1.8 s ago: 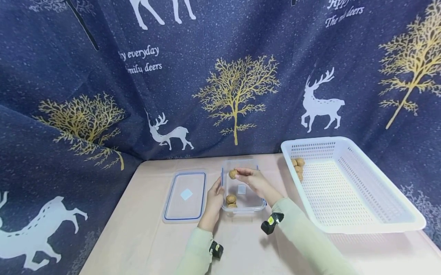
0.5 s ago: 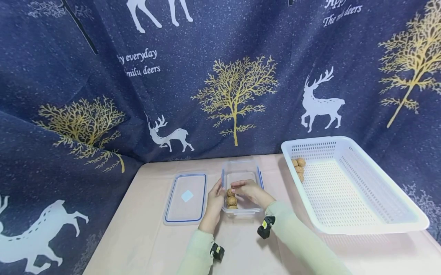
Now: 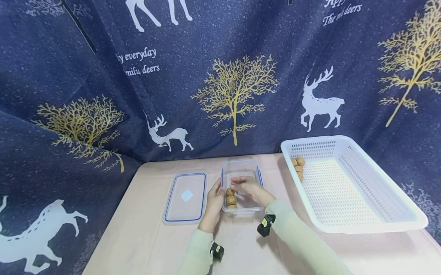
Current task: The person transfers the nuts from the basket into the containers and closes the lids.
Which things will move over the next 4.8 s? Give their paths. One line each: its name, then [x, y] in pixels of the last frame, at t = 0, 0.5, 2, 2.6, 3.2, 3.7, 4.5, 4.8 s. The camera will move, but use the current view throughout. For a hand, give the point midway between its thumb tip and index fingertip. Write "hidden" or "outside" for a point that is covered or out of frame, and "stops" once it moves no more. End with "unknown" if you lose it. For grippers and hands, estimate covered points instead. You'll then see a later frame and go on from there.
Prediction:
right hand: [231, 184] [232, 172] [283, 135] [300, 140] [303, 148] [305, 154] [302, 160] [301, 160]

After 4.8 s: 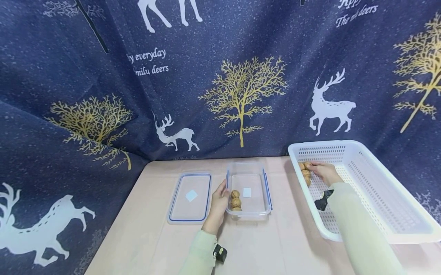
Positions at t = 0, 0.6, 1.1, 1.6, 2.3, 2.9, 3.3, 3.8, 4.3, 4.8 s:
brown walnut: [308, 166] [309, 165] [312, 162] [312, 158] [305, 146] [288, 141] [275, 144] [259, 152] [246, 163] [239, 177]
right hand: [309, 164] [309, 164] [312, 160] [312, 157] [308, 145] [292, 139] [279, 142] [262, 152] [248, 163] [241, 176]

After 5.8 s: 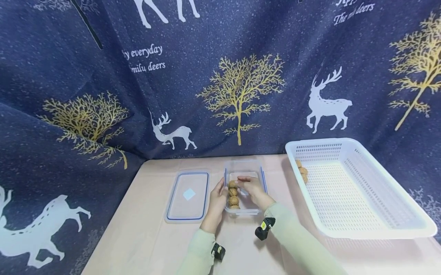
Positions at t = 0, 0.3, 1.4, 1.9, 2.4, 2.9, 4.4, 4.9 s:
right hand: [236, 181] [237, 180] [255, 144] [282, 134] [305, 138] [308, 151] [304, 172] [304, 173]

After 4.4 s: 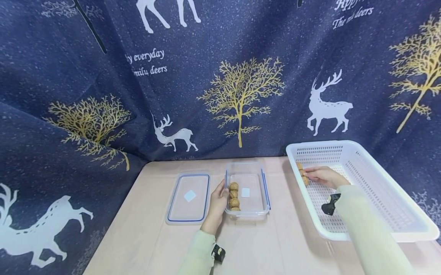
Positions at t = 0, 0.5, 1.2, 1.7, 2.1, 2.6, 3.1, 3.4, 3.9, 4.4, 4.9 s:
brown walnut: [303, 173] [304, 173] [306, 169] [308, 164] [306, 160] [300, 152] [294, 141] [287, 138] [269, 140] [251, 148] [242, 158]
right hand: [305, 174] [305, 175] [310, 170] [311, 165] [310, 159] [303, 151] [298, 140] [292, 137] [274, 138] [255, 146] [245, 157]

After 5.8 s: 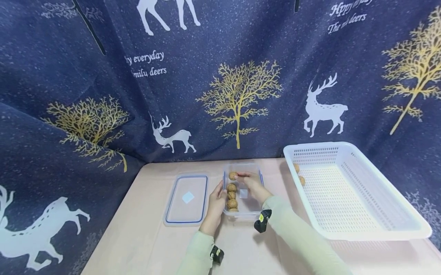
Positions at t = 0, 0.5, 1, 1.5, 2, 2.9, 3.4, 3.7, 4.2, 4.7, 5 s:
right hand: [235, 176] [235, 178] [237, 175] [239, 163] [254, 144] [299, 142] [302, 153] [301, 159] [299, 165] [296, 168] [297, 168]

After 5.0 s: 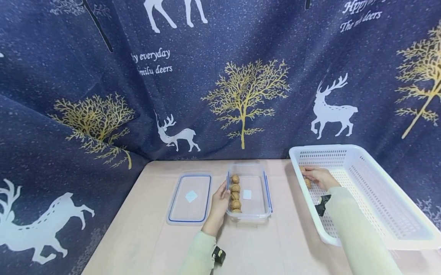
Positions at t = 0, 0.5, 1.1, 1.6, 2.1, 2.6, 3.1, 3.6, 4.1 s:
brown walnut: [302, 170] [303, 169] [303, 168] [305, 164] [306, 159] [305, 155] [297, 148] [287, 145] [269, 149]
right hand: [303, 170] [302, 171] [303, 168] [307, 164] [307, 160] [305, 155] [301, 149] [291, 146] [273, 150]

